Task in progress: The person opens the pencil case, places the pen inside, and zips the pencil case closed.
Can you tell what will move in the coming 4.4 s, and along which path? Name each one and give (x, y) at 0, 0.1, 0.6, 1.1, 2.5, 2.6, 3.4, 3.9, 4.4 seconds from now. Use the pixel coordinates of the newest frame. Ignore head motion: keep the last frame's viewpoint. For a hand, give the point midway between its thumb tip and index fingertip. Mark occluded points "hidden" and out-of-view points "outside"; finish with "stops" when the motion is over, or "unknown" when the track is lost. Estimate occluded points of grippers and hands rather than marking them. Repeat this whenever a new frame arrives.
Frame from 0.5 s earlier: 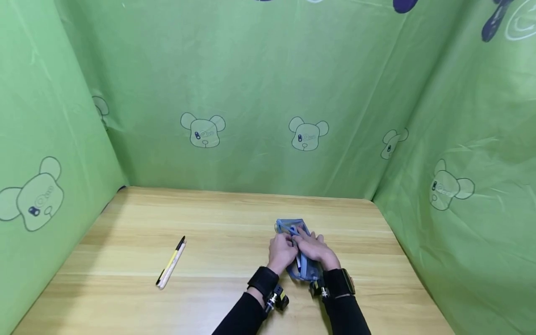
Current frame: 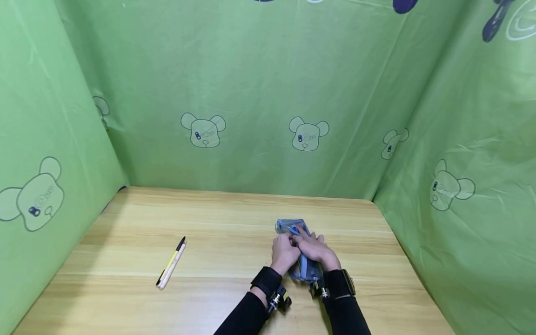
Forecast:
left hand: (297, 245) (298, 245) (300, 245) (301, 246) (296, 234) (294, 232) (296, 236) (297, 241) (291, 242)

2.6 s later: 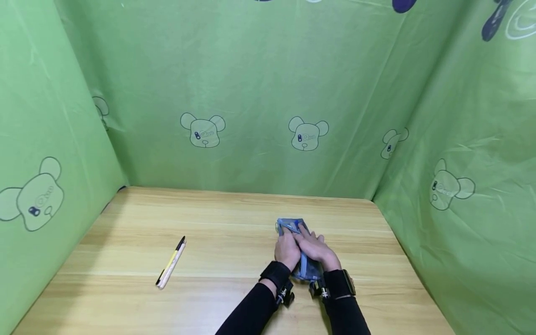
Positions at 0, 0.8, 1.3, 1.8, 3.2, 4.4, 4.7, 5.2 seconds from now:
pale pink pen: (173, 266) (173, 266) (173, 266) (173, 266) (173, 266) (183, 247) stops
left hand: (293, 232) (295, 235) (297, 241) (291, 242) (197, 243) (178, 258) (180, 261) (184, 259)

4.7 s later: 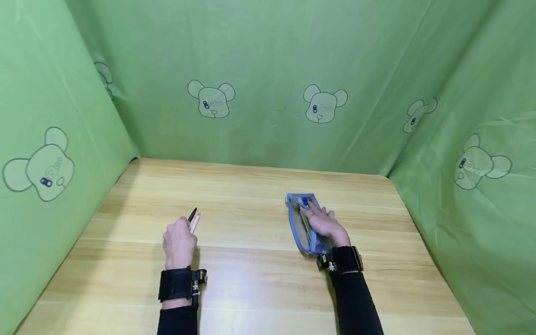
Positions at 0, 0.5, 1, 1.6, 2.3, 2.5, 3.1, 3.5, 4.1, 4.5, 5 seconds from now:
pale pink pen: (193, 226) (194, 225) (195, 222) (206, 227) (231, 230) (236, 231) (249, 230) (261, 229) (273, 229) (281, 231) (288, 234)
left hand: (192, 234) (196, 232) (200, 231) (212, 226) (239, 227) (243, 228) (256, 228) (267, 228) (280, 229) (286, 228) (291, 229)

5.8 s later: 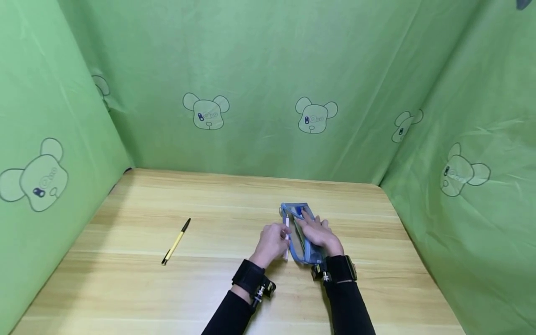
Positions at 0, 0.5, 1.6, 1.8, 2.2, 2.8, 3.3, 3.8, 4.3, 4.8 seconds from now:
pale pink pen: (286, 238) (292, 238) (298, 239) (299, 238) (300, 236) hidden hidden hidden hidden hidden
left hand: (293, 237) (297, 236) (302, 237) (302, 237) (302, 235) (300, 230) (302, 231) (305, 234) (304, 239) (303, 239)

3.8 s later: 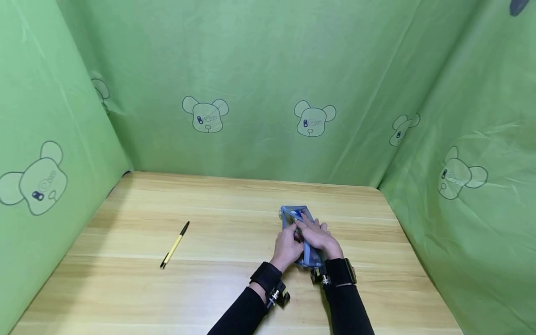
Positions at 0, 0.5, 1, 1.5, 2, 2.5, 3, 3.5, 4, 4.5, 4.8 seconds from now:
left hand: (305, 237) (303, 241) (302, 242) (301, 237) (300, 237) (292, 235) (278, 230) (254, 228) (233, 225) (212, 225) (202, 228)

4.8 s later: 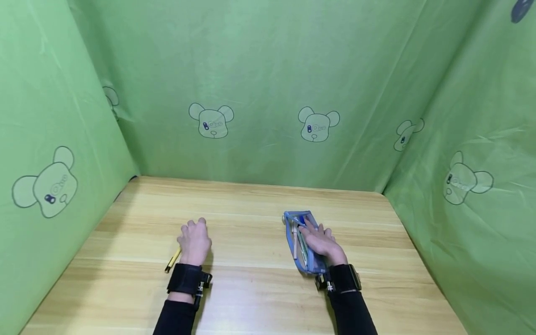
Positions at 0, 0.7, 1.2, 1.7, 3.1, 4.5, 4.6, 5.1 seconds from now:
yellow and black pen: (178, 253) hidden hidden hidden (200, 250) (265, 250) (267, 250) (276, 250)
left hand: (206, 232) (196, 240) (192, 240) (195, 242) (202, 240) (270, 238) (272, 238) (282, 239)

